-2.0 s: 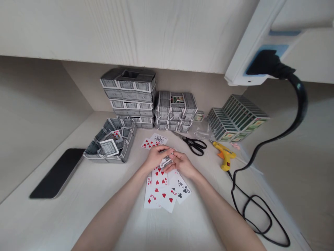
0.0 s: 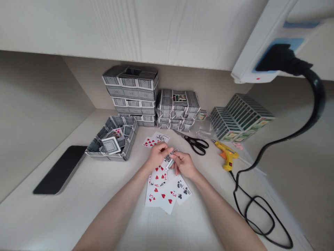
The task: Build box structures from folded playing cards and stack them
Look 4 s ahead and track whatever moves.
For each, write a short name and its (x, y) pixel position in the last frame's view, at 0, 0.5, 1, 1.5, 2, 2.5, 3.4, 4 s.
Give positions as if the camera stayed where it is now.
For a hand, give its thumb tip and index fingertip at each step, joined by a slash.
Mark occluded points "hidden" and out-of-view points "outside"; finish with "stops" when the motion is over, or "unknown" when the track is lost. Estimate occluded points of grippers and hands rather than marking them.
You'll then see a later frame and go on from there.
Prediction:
folded ace of spades card: (169, 161) (169, 164) (168, 160) (169, 149) (170, 152) (171, 147) (174, 149) (171, 151)
left hand: (173, 148)/(166, 155) (173, 150)/(167, 155) (172, 148)/(166, 153) (172, 147)/(166, 150) (174, 151)/(166, 153) (168, 143)/(166, 147) (171, 145)/(171, 146) (167, 144)/(172, 142)
right hand: (170, 155)/(173, 164) (169, 157)/(172, 163) (173, 152)/(173, 161) (176, 149)/(177, 153) (177, 148)/(174, 147) (177, 148)/(177, 148) (180, 146)/(177, 145) (177, 149)/(176, 148)

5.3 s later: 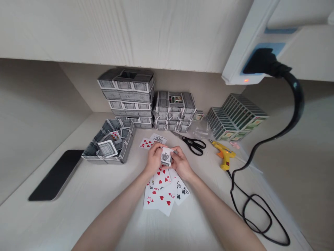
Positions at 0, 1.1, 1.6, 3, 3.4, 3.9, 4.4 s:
left hand: (161, 150)/(166, 150) (165, 149)/(166, 149) (165, 150)/(168, 150) (168, 148)/(168, 150) (171, 150)/(169, 153) stops
right hand: (170, 152)/(171, 152) (174, 151)/(174, 150) (174, 151)/(176, 151) (173, 151)/(167, 154) (169, 155)/(165, 156) (169, 155)/(166, 158) (168, 156)/(164, 160)

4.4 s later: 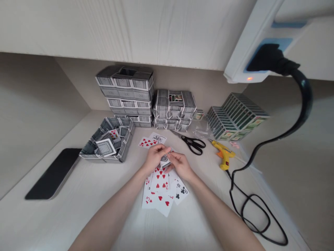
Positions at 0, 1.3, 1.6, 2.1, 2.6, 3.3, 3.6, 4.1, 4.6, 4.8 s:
folded ace of spades card: (165, 160) (167, 156) (168, 150) (171, 147) (171, 147) (170, 151) (170, 154) stops
left hand: (171, 149)/(166, 154) (169, 148)/(164, 154) (164, 145)/(163, 152) (169, 149)/(164, 155) (167, 147)/(166, 156) (164, 145)/(162, 153) (167, 147)/(163, 155) (168, 149)/(162, 157) (167, 147)/(164, 156) (165, 146)/(163, 155)
right hand: (167, 155)/(163, 159) (166, 156)/(165, 159) (173, 149)/(172, 151) (172, 150)/(175, 149) (172, 150)/(175, 151) (170, 154)/(170, 153) (174, 150)/(172, 154) (173, 150)/(172, 155) stops

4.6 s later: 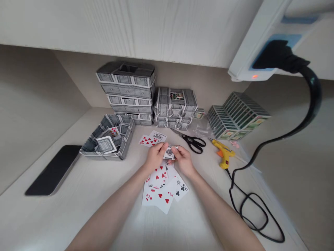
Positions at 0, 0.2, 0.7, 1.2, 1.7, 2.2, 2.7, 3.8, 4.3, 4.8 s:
left hand: (167, 145)/(164, 154) (166, 144)/(163, 153) (164, 144)/(162, 157) (166, 143)/(163, 153) (164, 144)/(161, 152) (163, 142)/(160, 152) (166, 145)/(164, 155) (169, 148)/(172, 143) (166, 148)/(171, 146) (166, 147)/(168, 150)

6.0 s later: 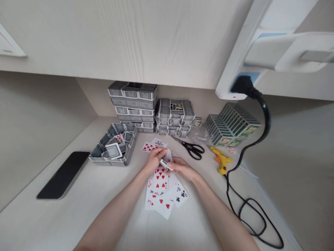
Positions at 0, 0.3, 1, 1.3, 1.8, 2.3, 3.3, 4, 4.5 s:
folded ace of spades card: (166, 165) (166, 165) (167, 164) (169, 168) (170, 155) (175, 157) (174, 161) (181, 154) (179, 155)
playing card with grey patterned back: (168, 156) (168, 156) (168, 154) (168, 155) (167, 150) (170, 148) (164, 152) (167, 157) (167, 157)
left hand: (168, 151)/(168, 155) (168, 151)/(167, 154) (169, 154)/(169, 155) (168, 153)/(168, 152) (167, 150)/(165, 150) (165, 150)/(163, 150) (166, 157)/(162, 157) (173, 159)/(167, 150) (172, 163)/(169, 150)
right hand: (168, 165)/(163, 164) (168, 166)/(163, 163) (170, 162)/(165, 163) (170, 165)/(164, 163) (174, 154)/(174, 150) (178, 152)/(181, 147) (174, 155)/(171, 153) (178, 152)/(180, 150) (184, 149)/(179, 147)

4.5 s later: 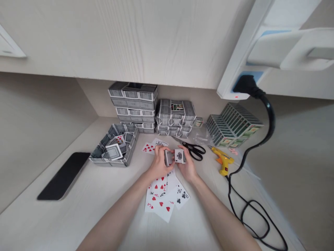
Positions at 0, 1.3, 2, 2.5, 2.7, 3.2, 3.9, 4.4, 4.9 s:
folded ace of spades card: (180, 156) (176, 161) (174, 162) (176, 160) (177, 159) (177, 159) (178, 158) (178, 158) (173, 151)
playing card with grey patterned back: (168, 158) (172, 162) (171, 162) (173, 161) (172, 161) (173, 159) (175, 160) (177, 160) (171, 152)
left hand: (173, 164)/(170, 151) (178, 170)/(178, 151) (178, 167)/(177, 152) (181, 172)/(179, 150) (177, 167)/(179, 150) (174, 163)/(178, 153) (173, 164)/(182, 154) (175, 160)/(172, 158) (173, 159)/(169, 145)
right hand: (185, 150)/(180, 148) (178, 153)/(171, 149) (174, 157)/(169, 153) (175, 157)/(173, 151) (177, 155)/(173, 152) (178, 152)/(174, 152) (174, 157)/(176, 150) (170, 163)/(176, 152) (175, 161)/(183, 144)

